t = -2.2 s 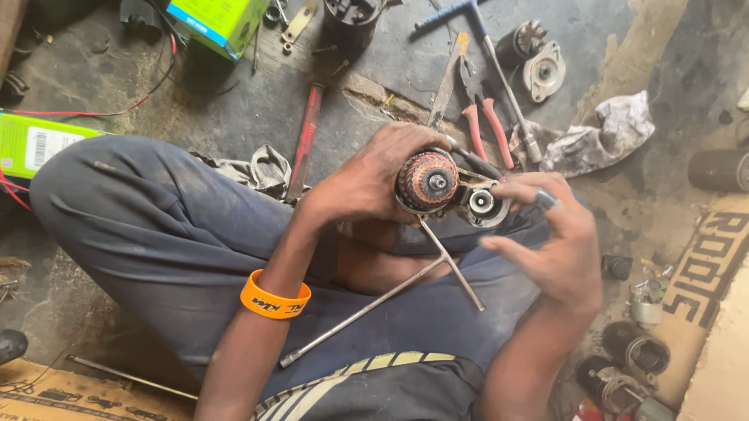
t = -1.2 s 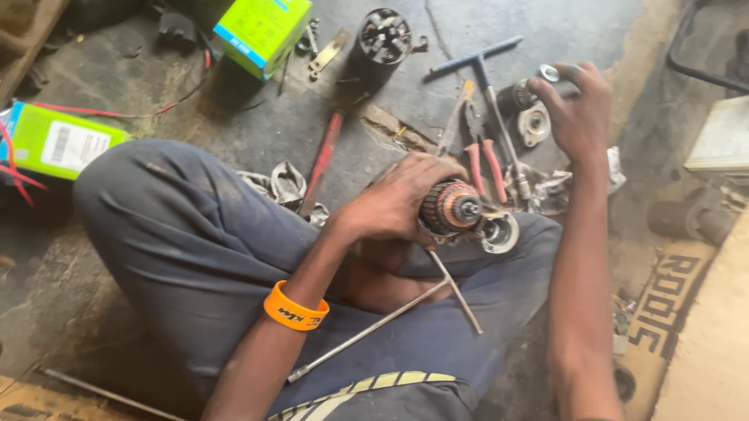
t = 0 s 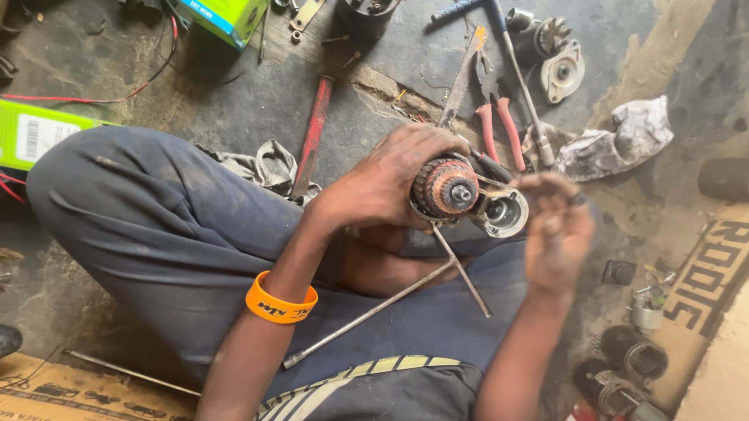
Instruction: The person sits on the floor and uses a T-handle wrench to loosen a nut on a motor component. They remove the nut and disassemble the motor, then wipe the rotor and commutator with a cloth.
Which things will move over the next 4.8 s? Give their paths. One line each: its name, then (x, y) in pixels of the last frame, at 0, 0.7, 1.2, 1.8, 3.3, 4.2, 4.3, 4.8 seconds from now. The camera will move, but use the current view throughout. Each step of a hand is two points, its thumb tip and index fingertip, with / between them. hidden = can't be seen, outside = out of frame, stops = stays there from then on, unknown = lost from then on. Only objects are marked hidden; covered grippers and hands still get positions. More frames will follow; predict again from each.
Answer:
copper-wound rotor with pinion gear: (446, 188) (436, 182) (445, 183) (460, 182) (439, 192) (438, 182) stops
small dark rubber spacer: hidden (468, 198) (482, 195) (578, 171) hidden hidden hidden hidden
left hand: (434, 224)/(465, 150) (424, 220)/(459, 148) (429, 223)/(465, 149) (432, 227)/(470, 149) (424, 228)/(461, 156) (436, 222)/(473, 132) (439, 222)/(474, 129) (445, 221)/(463, 134)
right hand: (541, 211)/(541, 168) (519, 224)/(498, 181) (512, 219)/(505, 199) (604, 175)/(597, 163) (540, 148)/(537, 141) (458, 236)/(484, 170) (456, 233)/(482, 169) (452, 232)/(486, 173)

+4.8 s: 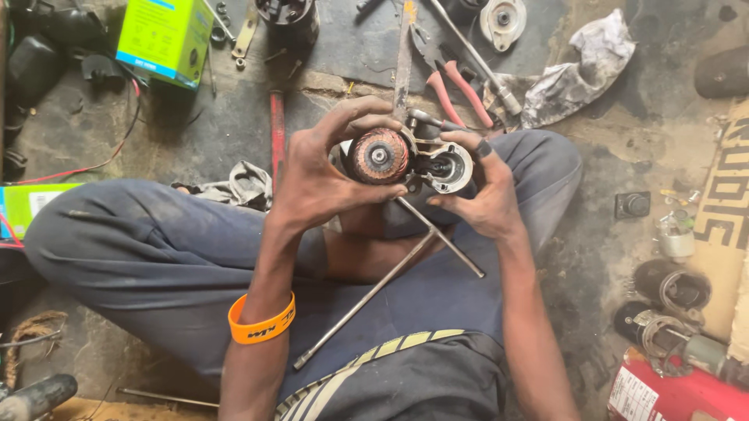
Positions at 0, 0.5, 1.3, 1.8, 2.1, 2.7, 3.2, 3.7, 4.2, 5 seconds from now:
copper-wound rotor with pinion gear: (380, 157) (346, 148) (294, 182) (260, 169) (255, 169) (264, 166) (279, 170) (297, 170) (307, 174) (317, 170)
cast metal motor housing: (421, 165) (421, 161) (377, 175) stops
black forked lever: (431, 166) (431, 166) (412, 208) (463, 207) (416, 231) (413, 211) (419, 210) (396, 203) (398, 195) (334, 212)
left hand: (403, 191)/(390, 103) (384, 183)/(317, 92) (329, 181)/(247, 97) (273, 143)/(204, 83) (272, 144)/(198, 90) (287, 144)/(213, 92) (312, 159)/(233, 108) (321, 153)/(257, 111) (322, 146)/(273, 114) (329, 139)/(282, 112)
right hand: (426, 202)/(445, 137) (420, 193)/(444, 132) (429, 212)/(430, 187) (508, 204)/(506, 186) (447, 233)/(452, 212) (450, 225)/(459, 205) (447, 201)/(448, 186) (422, 196)/(423, 185) (419, 189)/(416, 176) (392, 247)/(386, 210)

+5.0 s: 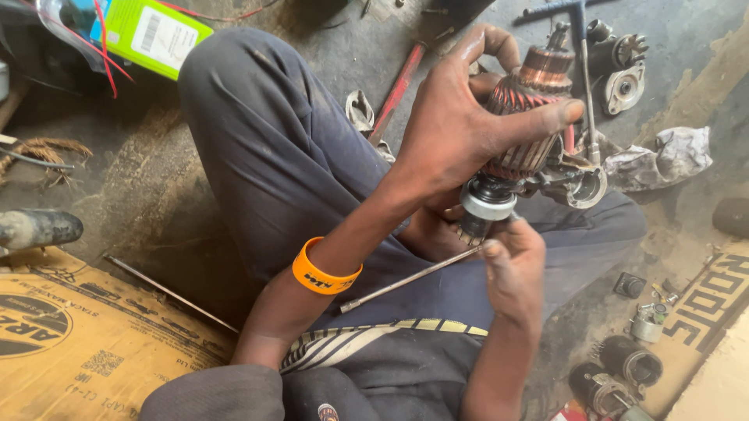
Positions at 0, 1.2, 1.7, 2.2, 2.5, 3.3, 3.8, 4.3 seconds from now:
copper-wound rotor with pinion gear: (521, 138) (536, 144) (532, 145) (506, 133) (487, 125) (468, 107) (491, 110) (512, 124)
black forked lever: (541, 182) (551, 189) (564, 216) (605, 222) (601, 91) hidden hidden hidden
left hand: (569, 118)/(519, 73) (586, 133)/(523, 89) (582, 133)/(531, 91) (548, 110)/(504, 72) (522, 93)/(485, 64) (476, 50)/(469, 53) (505, 57)/(487, 46) (544, 76)/(502, 50)
right hand: (493, 236)/(483, 201) (518, 237)/(503, 207) (595, 230)/(600, 221) (629, 233)/(644, 223) (619, 100)/(624, 96) (629, 120)/(640, 111) (497, 235)/(506, 205) (507, 230)/(499, 213)

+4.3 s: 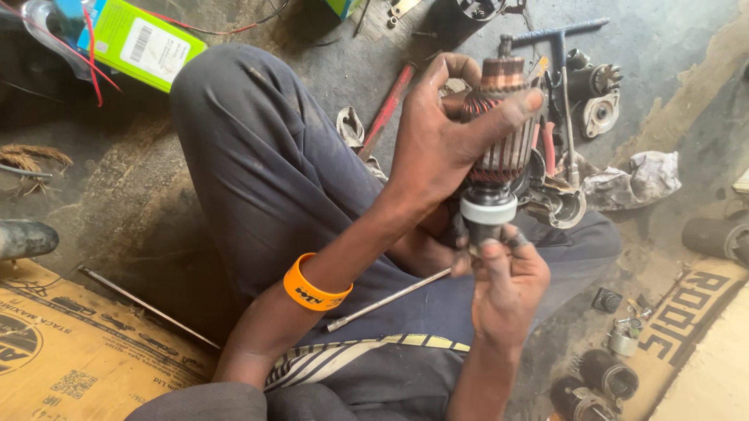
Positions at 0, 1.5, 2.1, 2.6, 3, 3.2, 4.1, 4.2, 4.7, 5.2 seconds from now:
copper-wound rotor with pinion gear: (497, 146) (523, 184) (528, 195) (509, 200) (511, 204) (507, 209) (519, 229) (520, 236) stops
left hand: (527, 104)/(488, 77) (567, 159)/(524, 123) (574, 174)/(535, 140) (557, 197)/(546, 155) (558, 193)/(547, 166) (556, 187)/(547, 163) (568, 216)/(562, 181) (574, 210)/(566, 186) (566, 227)/(569, 194) (566, 230)/(569, 198)
right hand: (492, 246)/(484, 230) (496, 257)/(474, 206) (489, 252)/(463, 244) (465, 244)/(454, 241) (471, 253)/(451, 242) (488, 261)/(452, 244) (481, 282)/(461, 265) (499, 294)/(463, 267) (464, 278)/(459, 260) (474, 287)/(453, 269)

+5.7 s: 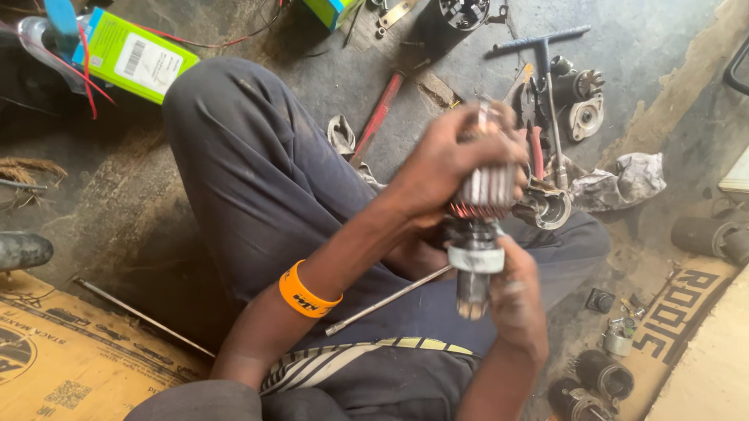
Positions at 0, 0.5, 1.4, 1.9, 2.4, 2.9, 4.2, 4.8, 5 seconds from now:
copper-wound rotor with pinion gear: (483, 199) (400, 112) (419, 118) (431, 124) (430, 124) (433, 126) (502, 202) (489, 222) (485, 198)
stained white cloth: (618, 184) (618, 184) (668, 187) (470, 203) (519, 257) (458, 207) (448, 293) (467, 343) (452, 330)
left hand: (508, 151)/(511, 124) (373, 46)/(374, 51) (407, 60)/(398, 56) (449, 76)/(427, 56) (453, 77)/(429, 54) (456, 79)/(433, 59) (538, 194)/(526, 163) (526, 191)/(533, 168) (527, 179)/(519, 157)
right hand: (499, 270)/(468, 236) (650, 304)/(576, 250) (711, 210)/(711, 196) (497, 221)/(492, 178) (572, 244)/(570, 258) (488, 240)/(496, 219) (449, 288)/(443, 266) (483, 303)/(455, 319) (446, 328)/(438, 306)

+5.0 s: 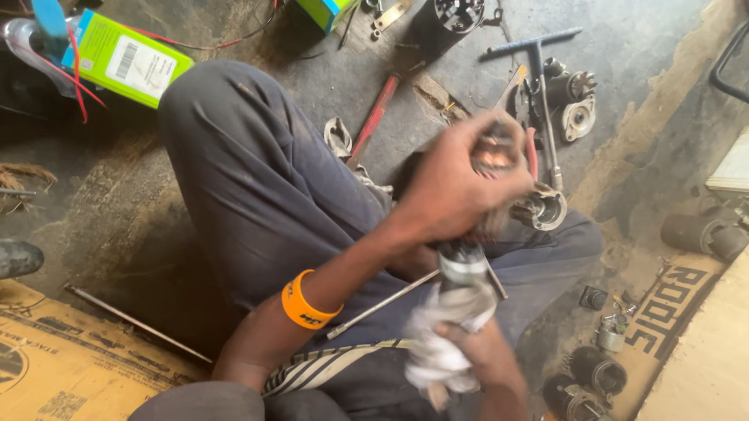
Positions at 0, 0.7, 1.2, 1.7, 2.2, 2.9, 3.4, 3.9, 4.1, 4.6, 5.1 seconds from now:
copper-wound rotor with pinion gear: (482, 199) (482, 221) (456, 175) (470, 192) (480, 191) (488, 208) (479, 185) (476, 185) (475, 181) (475, 197) (470, 184)
stained white cloth: (449, 330) (385, 389) (578, 273) (434, 271) (450, 273) (473, 302) (447, 272) (438, 270) (440, 260) (480, 285) (456, 267)
left hand: (523, 180)/(514, 158) (515, 163)/(530, 145) (478, 114)/(479, 98) (503, 145)/(498, 131) (524, 161)/(505, 156) (526, 172)/(521, 162) (518, 156)/(509, 140) (514, 156)/(496, 145) (504, 150)/(493, 141) (508, 153)/(505, 142) (503, 137)/(484, 134)
right hand: (443, 328)/(435, 306) (481, 310)/(420, 309) (540, 280)/(569, 262) (501, 283)/(473, 238) (427, 276)/(426, 258) (466, 311)/(434, 295) (434, 266)/(430, 242) (423, 257)/(428, 245) (421, 251)/(429, 237) (464, 292)/(449, 274) (439, 275)/(451, 255)

